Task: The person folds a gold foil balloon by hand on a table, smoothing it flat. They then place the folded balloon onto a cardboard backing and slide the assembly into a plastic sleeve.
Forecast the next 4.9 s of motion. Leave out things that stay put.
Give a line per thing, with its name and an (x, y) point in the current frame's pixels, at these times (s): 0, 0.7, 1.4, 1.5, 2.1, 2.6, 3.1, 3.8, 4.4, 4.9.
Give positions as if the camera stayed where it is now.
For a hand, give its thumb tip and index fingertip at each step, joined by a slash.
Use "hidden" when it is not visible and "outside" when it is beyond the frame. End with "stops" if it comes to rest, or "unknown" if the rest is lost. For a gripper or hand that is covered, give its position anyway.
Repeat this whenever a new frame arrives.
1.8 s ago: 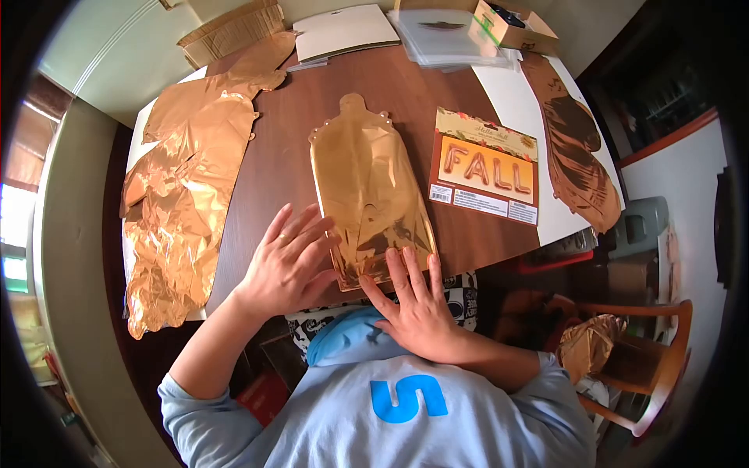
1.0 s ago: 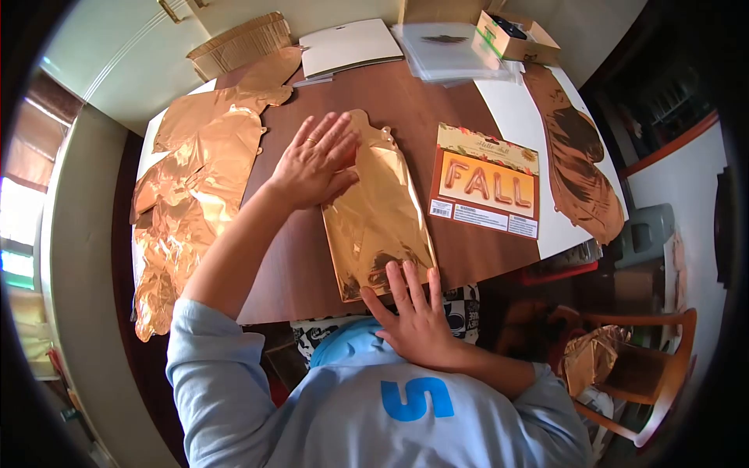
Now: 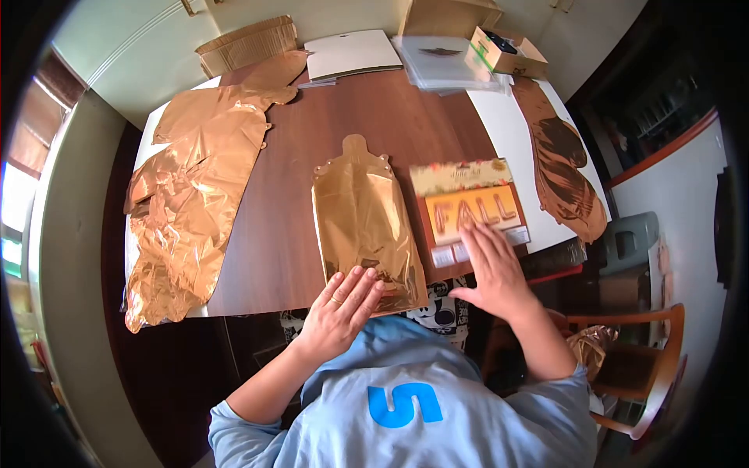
gold foil balloon: (365, 228) (380, 217) (381, 233) (379, 241) (378, 286) (396, 297) (403, 313) (400, 327) (390, 255) (393, 258)
cardboard backing card with FALL print: (468, 211) (426, 269) (393, 271) (392, 278) (385, 325) (399, 338) (406, 346) (402, 335) (390, 270) (389, 275)
left hand: (363, 309)/(378, 284) (380, 284)/(386, 253) (390, 327)/(394, 287) (372, 331)/(360, 286) (345, 308)/(305, 251) (358, 316)/(329, 253) (354, 324)/(354, 294) (349, 291)/(339, 294) (384, 266)/(380, 213) (384, 272)/(381, 218)
right hand: (454, 292)/(466, 230) (466, 291)/(454, 290) (440, 294)/(437, 286) (437, 300)/(435, 292) (477, 350)/(433, 307) (440, 291)/(436, 280) (456, 307)/(450, 287) (439, 276)/(440, 277) (417, 211)/(423, 211) (433, 291)/(435, 302)

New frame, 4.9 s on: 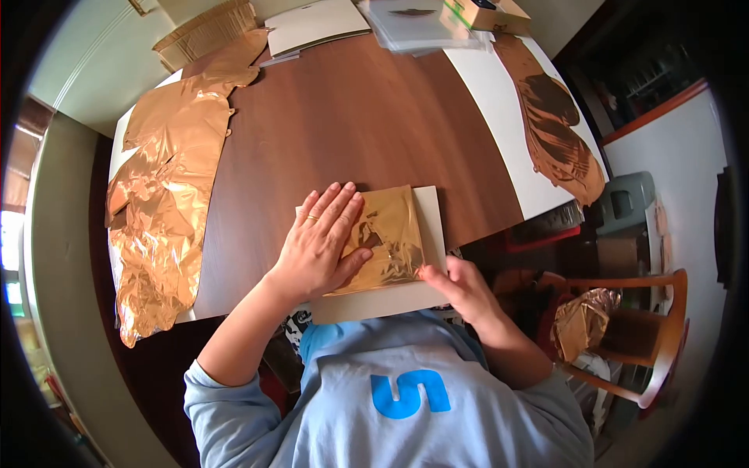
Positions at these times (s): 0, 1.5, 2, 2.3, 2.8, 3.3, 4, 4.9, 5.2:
cardboard backing card with FALL print: (373, 255) (384, 239) (385, 238) (377, 242) stops
left hand: (367, 254)/(357, 194) (354, 192)/(334, 178) (377, 266)/(359, 196) (376, 268)/(358, 198) (355, 271)/(334, 201) (381, 260)/(349, 198) (389, 238)/(344, 189) (349, 303)/(362, 277) (335, 298)/(345, 287)
right hand: (422, 270)/(427, 280) (433, 252)/(431, 247) (444, 250)/(459, 241) (356, 242)/(364, 186) (357, 243)/(373, 182) (354, 241)/(370, 181) (361, 239)/(372, 181) (366, 232)/(371, 182) unknown

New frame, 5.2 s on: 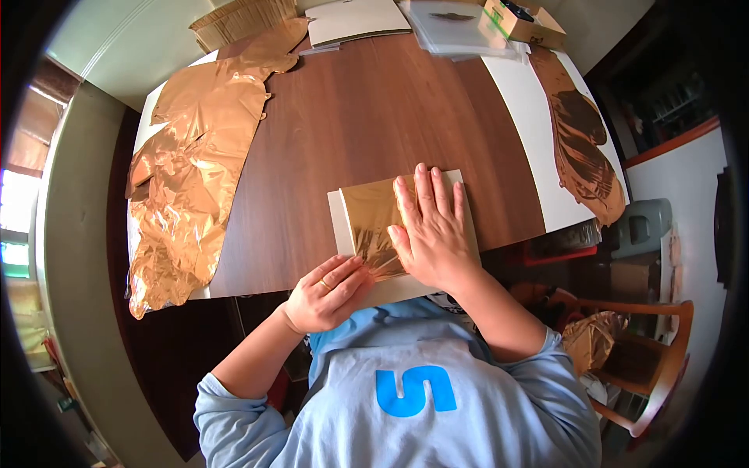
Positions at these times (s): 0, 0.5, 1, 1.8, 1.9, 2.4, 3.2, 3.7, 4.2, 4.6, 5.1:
gold foil balloon: (392, 228) (392, 228) (405, 220) (391, 222) (392, 223) (386, 218) (382, 199) (383, 202) (383, 197) (377, 199) (379, 204)
cardboard backing card with FALL print: (403, 238) (403, 238) (403, 238) (550, 168) (532, 128) (386, 197) (381, 191) (381, 191) (381, 191) (381, 205) (381, 211)
left hand: (356, 290)/(368, 279) (393, 292)/(381, 237) (407, 227)/(377, 183) (407, 242)/(375, 185) (406, 245)/(374, 185) (403, 240)/(367, 182) (330, 167)/(324, 148) (322, 180)/(323, 157) (330, 170)/(325, 137) (325, 164)/(322, 138) (317, 184)/(324, 159)

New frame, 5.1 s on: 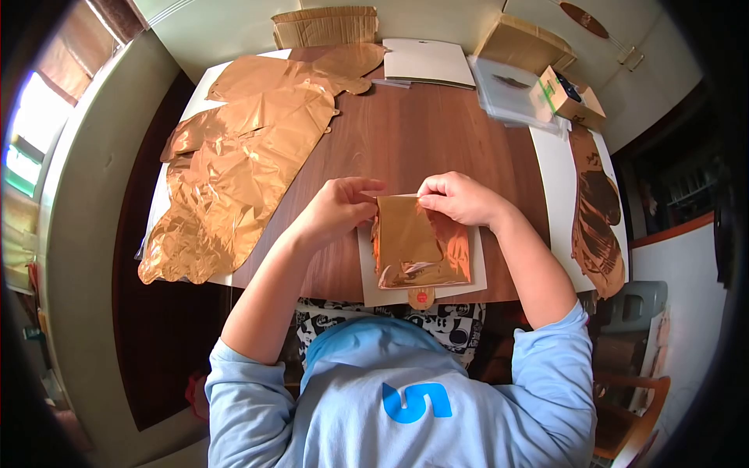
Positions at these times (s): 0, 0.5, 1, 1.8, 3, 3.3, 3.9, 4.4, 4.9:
gold foil balloon: (421, 241) (424, 244) (424, 253) (417, 261) (418, 264) (416, 263) (418, 266) stops
cardboard backing card with FALL print: (421, 248) (421, 251) (420, 259) (417, 262) (412, 262) stops
left hand: (372, 210)/(381, 188) (376, 215)/(378, 197) (381, 226)/(381, 213) (375, 233)/(371, 212) (375, 235)/(382, 232) (377, 238)/(381, 241) (380, 242)/(381, 245) (381, 248)/(379, 256) (378, 268)/(374, 279)
right hand: (419, 200)/(423, 208) (419, 202)/(421, 209) (421, 211)/(423, 217) (415, 218)/(416, 223) (403, 224)/(404, 230) (402, 224)/(403, 230) (398, 227)/(399, 231) (388, 230)/(396, 236) (384, 227)/(392, 238)

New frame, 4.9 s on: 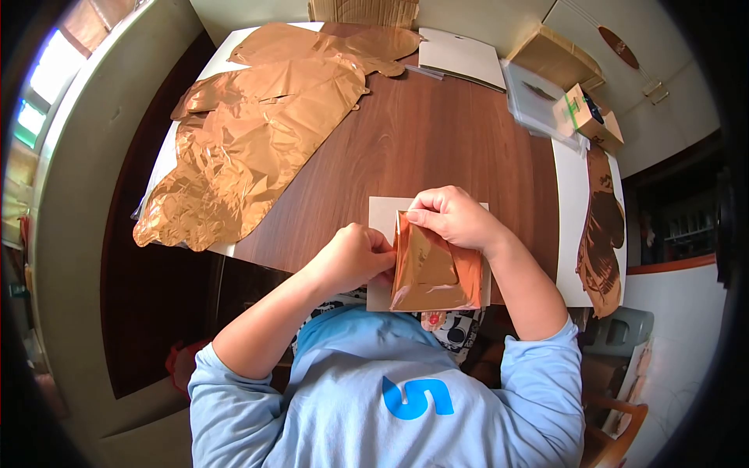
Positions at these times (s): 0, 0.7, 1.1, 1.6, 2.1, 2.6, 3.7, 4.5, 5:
gold foil balloon: (437, 262) (435, 256) (438, 257) (437, 246) (433, 250) (436, 247) (439, 246) (434, 242) (434, 242)
cardboard backing card with FALL print: (428, 254) (428, 254) (428, 254) (431, 239) (431, 241) (434, 241) (435, 239) (442, 239) (442, 239)
left hand: (395, 255)/(389, 267) (399, 258)/(389, 270) (400, 254)/(391, 271) (404, 267)/(398, 238) (396, 261)/(399, 223) (396, 259)/(401, 224) (433, 226)/(449, 206) (405, 197)/(406, 185) (398, 197)/(402, 186)
right hand: (407, 215)/(413, 227) (408, 209)/(414, 216) (402, 207)/(409, 214) (396, 201)/(403, 201) (398, 197)/(403, 200) (469, 213)/(473, 178) (472, 287)/(478, 267) (446, 240)/(469, 198) (448, 241)/(473, 199)

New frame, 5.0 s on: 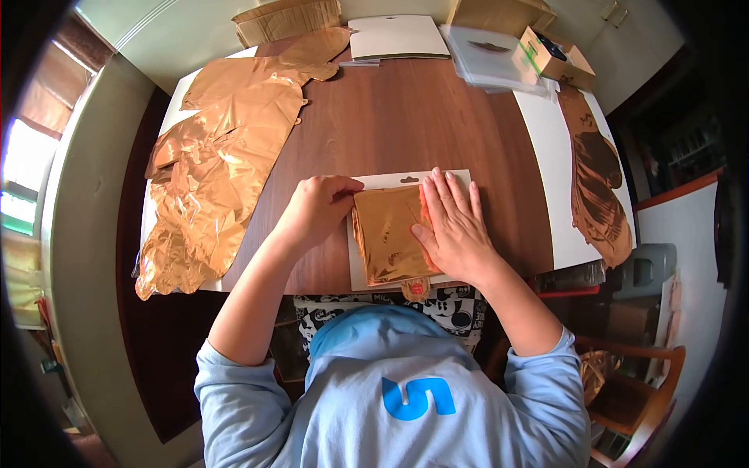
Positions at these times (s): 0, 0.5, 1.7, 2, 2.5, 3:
left hand: (351, 199)/(355, 187) (357, 194)/(360, 200) (365, 203)/(351, 225) (390, 236)/(386, 212) (397, 255)/(383, 199) (397, 259)/(383, 201)
right hand: (416, 229)/(431, 179) (416, 228)/(439, 180) (417, 226)/(439, 178) (417, 224)/(439, 178) (417, 227)/(439, 179) (396, 235)/(413, 185)

